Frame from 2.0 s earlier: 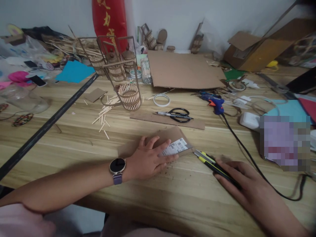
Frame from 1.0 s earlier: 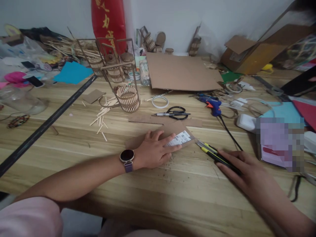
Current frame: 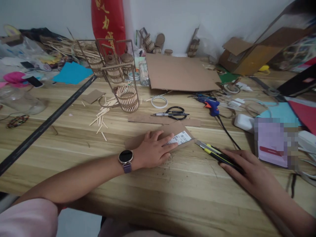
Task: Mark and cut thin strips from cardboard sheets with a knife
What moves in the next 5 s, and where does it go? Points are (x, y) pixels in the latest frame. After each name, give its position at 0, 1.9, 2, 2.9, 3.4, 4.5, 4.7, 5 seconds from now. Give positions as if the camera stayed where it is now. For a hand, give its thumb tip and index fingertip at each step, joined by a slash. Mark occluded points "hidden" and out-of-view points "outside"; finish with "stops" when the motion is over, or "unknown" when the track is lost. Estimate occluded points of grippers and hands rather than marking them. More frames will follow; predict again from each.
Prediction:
yellow and black utility knife: (217, 155) (215, 156) (215, 156) (230, 159) (228, 165) (225, 167) (224, 171) (216, 169)
cardboard piece with white label: (165, 140) (163, 146) (163, 146) (163, 146) (162, 144) (162, 144) (163, 143) (167, 148)
left hand: (169, 154)/(176, 144) (167, 165)/(171, 160) (167, 164)/(170, 160) (166, 164)/(169, 159) (171, 156)/(169, 156) (159, 160)/(166, 150) (161, 158)/(165, 146) (170, 163)/(169, 149)
right hand: (224, 163)/(218, 151) (240, 151)/(208, 148) (239, 152)/(208, 149) (256, 160)/(225, 153) (236, 175)/(226, 158) (231, 176)/(221, 160) (231, 180)/(219, 164) (217, 176)/(211, 160)

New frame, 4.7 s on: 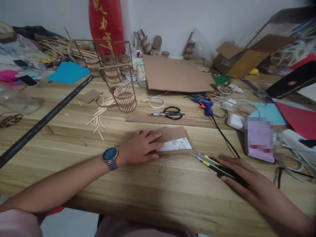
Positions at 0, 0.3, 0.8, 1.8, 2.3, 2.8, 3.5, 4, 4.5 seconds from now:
yellow and black utility knife: (217, 167) (210, 165) (207, 163) (205, 166) (204, 170) (202, 172) (198, 162) (199, 165) (196, 168)
cardboard piece with white label: (160, 142) (164, 147) (163, 151) (164, 151) (164, 153) (163, 153) (158, 160) (160, 160) hidden
left hand: (157, 157)/(162, 145) (166, 161)/(166, 147) (168, 170)/(179, 160) (170, 170)/(180, 160) (170, 169)/(177, 154) (170, 168)/(177, 150) (169, 172)/(185, 145) (170, 173)/(185, 146) unknown
right hand: (223, 175)/(213, 161) (210, 172)/(205, 157) (209, 170)/(203, 155) (209, 176)/(203, 161) (208, 179)/(202, 162) (206, 182)/(201, 166) (200, 168)/(194, 155) (203, 171)/(195, 156) (202, 176)/(195, 160)

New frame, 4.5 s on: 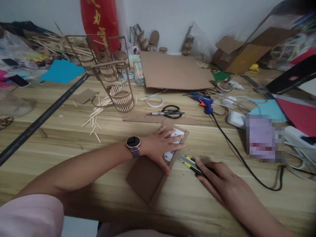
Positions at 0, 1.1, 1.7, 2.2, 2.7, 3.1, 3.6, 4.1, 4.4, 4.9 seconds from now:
yellow and black utility knife: (197, 170) (197, 188) (189, 197) (185, 212) (183, 217) (194, 172) (204, 133) (201, 135) stops
cardboard piece with white label: hidden (159, 161) (158, 161) (159, 160) (159, 159) (159, 159) (162, 154) (158, 160) stops
thin cardboard strip: hidden hidden hidden hidden hidden hidden (184, 161) (173, 134) (180, 137) (156, 119)
right hand: (204, 178)/(196, 161) (203, 199)/(194, 178) (198, 212)/(188, 189) (197, 226)/(185, 203) (192, 231)/(180, 206) unknown

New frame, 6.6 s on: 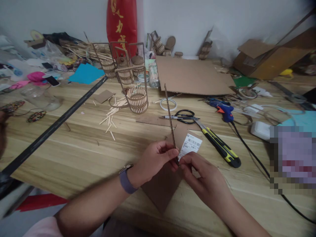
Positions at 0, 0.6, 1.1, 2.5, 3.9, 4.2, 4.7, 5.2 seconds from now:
thin cardboard strip: (171, 124) (169, 129) (167, 130) (170, 128) (201, 128) (198, 128) (190, 135) (177, 127)
left hand: (186, 150)/(179, 154) (182, 149)/(177, 153) (183, 149)/(175, 153) (179, 153)/(174, 158) (174, 164)/(177, 170) (174, 164)/(178, 169) stops
right hand: (184, 163)/(181, 172) (184, 164)/(178, 167) (184, 164)/(178, 166) (189, 160)/(189, 167) (183, 162)/(185, 171) (183, 162)/(184, 171) (185, 164)/(184, 166) (184, 162)/(183, 165)

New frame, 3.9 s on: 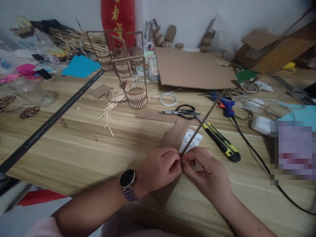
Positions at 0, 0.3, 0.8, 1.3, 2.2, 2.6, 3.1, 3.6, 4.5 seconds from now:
thin cardboard strip: (202, 123) (199, 123) (191, 130) (178, 122) (188, 131) (188, 130) (182, 129) (184, 130) (180, 125)
left hand: (174, 159)/(178, 166) (174, 160)/(178, 164) (176, 160)/(178, 163) (176, 159)/(178, 162) (179, 158)/(179, 159) (181, 158)/(179, 159) (184, 154)/(177, 163) (183, 158)/(176, 166) (187, 153)/(182, 160)
right hand: (184, 158)/(186, 167) (184, 157)/(185, 166) (186, 159)/(185, 162) (185, 157)/(184, 161) (184, 158)/(186, 157) (185, 155)/(183, 158) (185, 154)/(183, 156) (186, 152)/(188, 158) (186, 155)/(182, 156)

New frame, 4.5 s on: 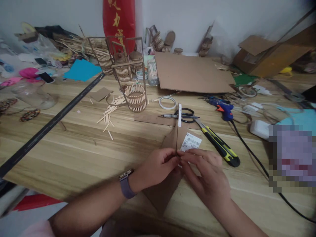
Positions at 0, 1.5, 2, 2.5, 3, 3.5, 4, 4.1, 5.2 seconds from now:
thin cardboard strip: (179, 129) (184, 132) (185, 133) (184, 130) (179, 134) (175, 133) (174, 130) (173, 130) (181, 133)
left hand: (186, 158)/(181, 165) (185, 155)/(179, 165) (185, 158)/(179, 166) (184, 156)/(179, 165) (180, 160)/(177, 171) (183, 162)/(182, 167) (187, 159)/(181, 163) (186, 159)/(180, 163) (176, 159)/(167, 168)

